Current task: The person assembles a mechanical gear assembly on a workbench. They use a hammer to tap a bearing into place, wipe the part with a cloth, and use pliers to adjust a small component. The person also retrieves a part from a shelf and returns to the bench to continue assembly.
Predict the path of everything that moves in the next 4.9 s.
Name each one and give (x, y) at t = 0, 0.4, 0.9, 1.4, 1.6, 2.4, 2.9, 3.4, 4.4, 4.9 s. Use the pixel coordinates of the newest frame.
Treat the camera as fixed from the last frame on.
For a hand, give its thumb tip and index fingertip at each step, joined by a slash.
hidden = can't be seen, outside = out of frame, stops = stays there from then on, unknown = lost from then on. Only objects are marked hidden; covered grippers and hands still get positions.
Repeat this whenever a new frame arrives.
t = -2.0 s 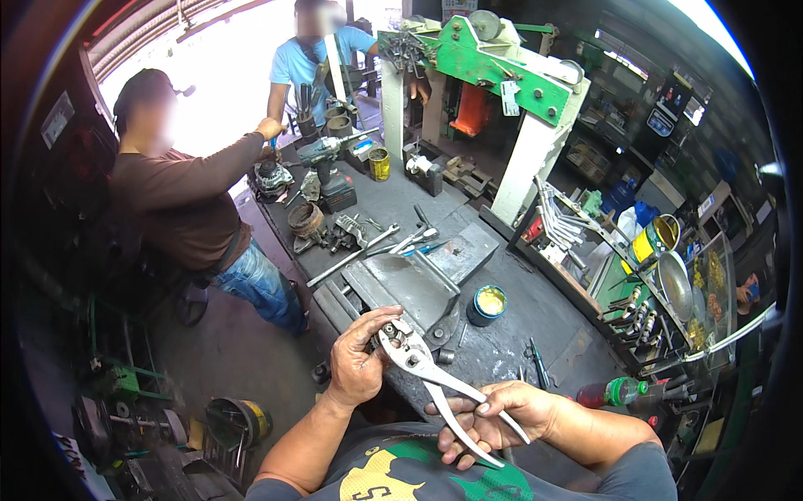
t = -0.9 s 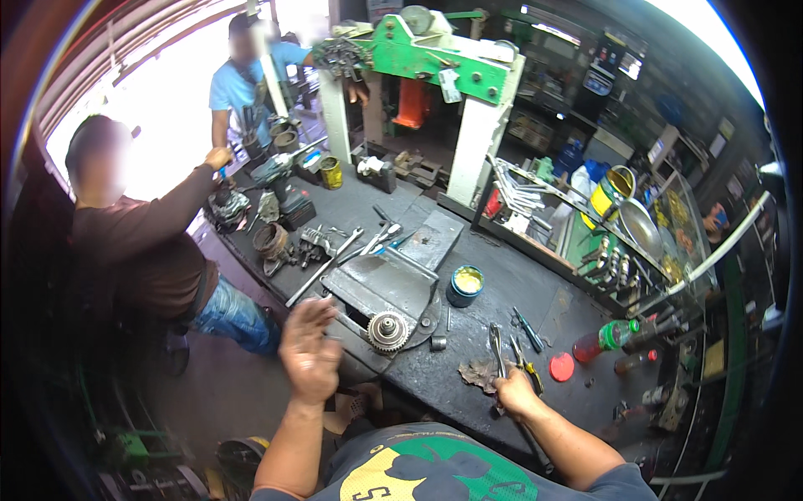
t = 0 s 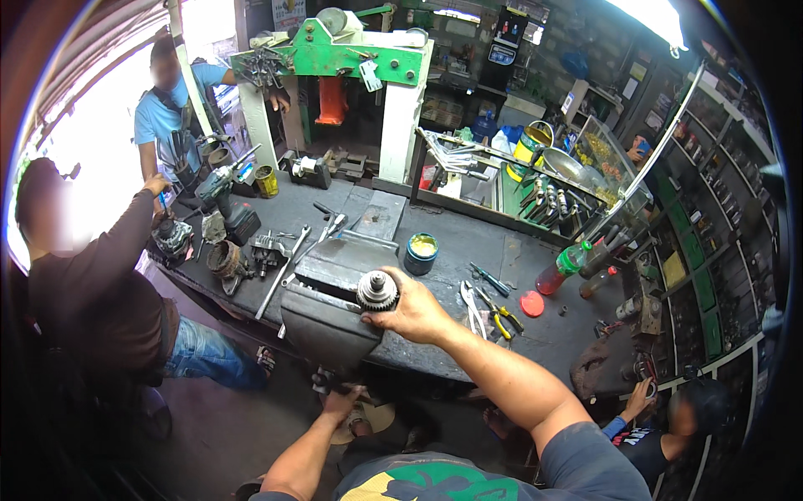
metal gear and shaft assembly: (376, 289) (374, 283) (365, 287) (437, 329) (437, 343) (463, 339) (473, 333) (479, 333) (462, 317) (487, 299)
small sledge hammer: (536, 357) (536, 357) (536, 357) (536, 357) (536, 357) (540, 339) (563, 294) (573, 278) (536, 333) (557, 364)
metal vise handle bar: (345, 391) (284, 350) hidden hidden hidden hidden hidden hidden hidden hidden
left hand: (363, 387)/(367, 389) (292, 363)/(306, 363) (277, 410)/(319, 409) (415, 402)/(398, 322) (447, 364)/(434, 330) (464, 353)/(455, 324) (467, 348)/(465, 319) (472, 349)/(472, 321) (465, 326)/(467, 320) (480, 311)/(486, 296)
right hand: (365, 319)/(377, 271) (361, 312)/(365, 265) (354, 315)/(365, 268) (412, 354)/(438, 305) (428, 373)/(443, 327) (510, 369)/(510, 354) (525, 339)/(516, 324) (531, 323)/(523, 308) (523, 355)/(530, 332) (505, 342)/(490, 340)

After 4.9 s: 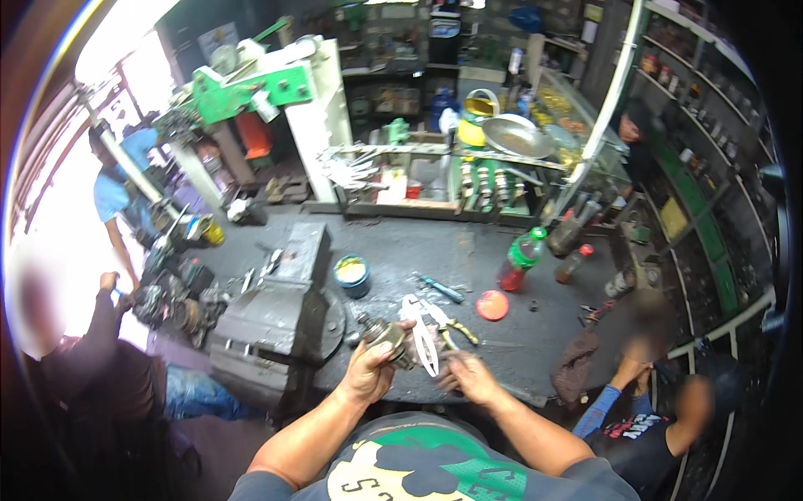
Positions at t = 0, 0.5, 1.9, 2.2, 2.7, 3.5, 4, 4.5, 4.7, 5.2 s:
metal gear and shaft assembly: (386, 339) (396, 344) (392, 344) (391, 347) (396, 349) (319, 359) (265, 340) stops
metal vise handle bar: hidden hidden hidden hidden hidden hidden (298, 424) (308, 412) (271, 405) (217, 404)
left hand: (386, 350)/(404, 325) (388, 359)/(393, 324) (390, 366)/(387, 322) (392, 366)/(388, 322) (399, 371)/(395, 327) (294, 380)/(271, 350) (302, 437)/(293, 422) (308, 417)/(312, 405) (270, 409)/(277, 400) (244, 427)/(232, 400)
right hand: (451, 360)/(440, 358) (412, 343)/(396, 358) (403, 367)/(413, 334) (412, 369)/(413, 334) (413, 370)/(421, 345) (315, 386)/(311, 338) (268, 361)/(280, 309) (278, 364)/(286, 318) (275, 363)/(281, 313) (282, 363)/(286, 311)

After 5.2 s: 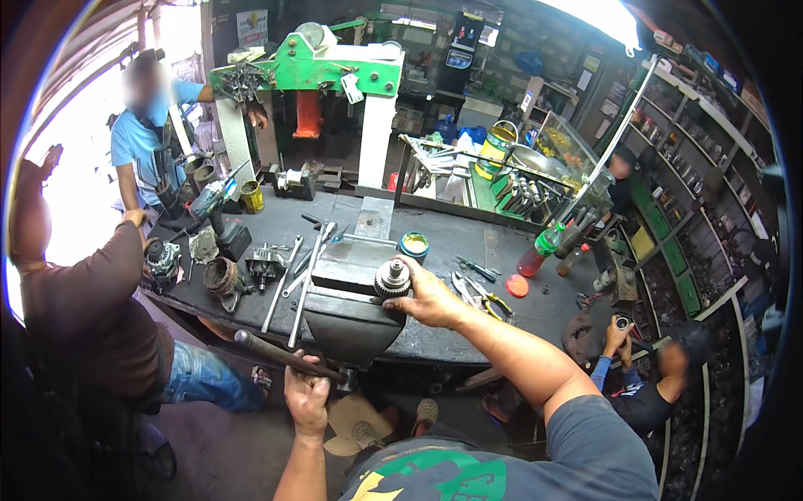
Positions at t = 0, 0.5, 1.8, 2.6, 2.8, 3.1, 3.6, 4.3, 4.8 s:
dirty grey rag: hidden hidden (452, 294) (377, 281) (392, 271) (377, 270) (375, 270) (485, 282) (386, 267)
left hand: (326, 381)/(307, 353) (264, 337)/(271, 340) (432, 327)/(430, 313) (377, 271)/(371, 258) (367, 280)/(377, 263) (362, 276)/(366, 261) (358, 276)/(360, 262) (495, 298)/(469, 263) (398, 297)/(366, 264)
right hand: (386, 306)/(394, 258) (389, 296)/(385, 261) (476, 322)/(468, 314) (454, 375)/(442, 360) (450, 379)/(437, 365) (456, 382)/(444, 369) (458, 382)/(448, 368) (471, 312)/(477, 258) (407, 287)/(385, 260)

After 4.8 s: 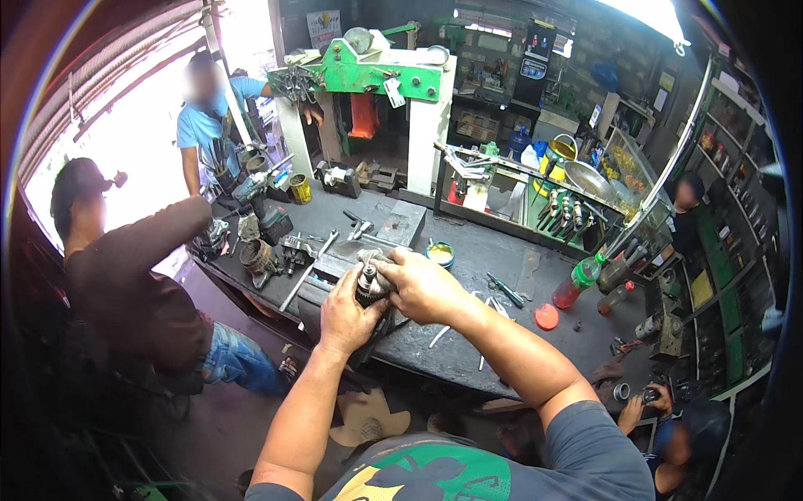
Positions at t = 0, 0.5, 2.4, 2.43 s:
left hand: (388, 301)/(362, 264) (383, 301)/(366, 264) (371, 295)/(353, 261) (372, 294)/(353, 260)

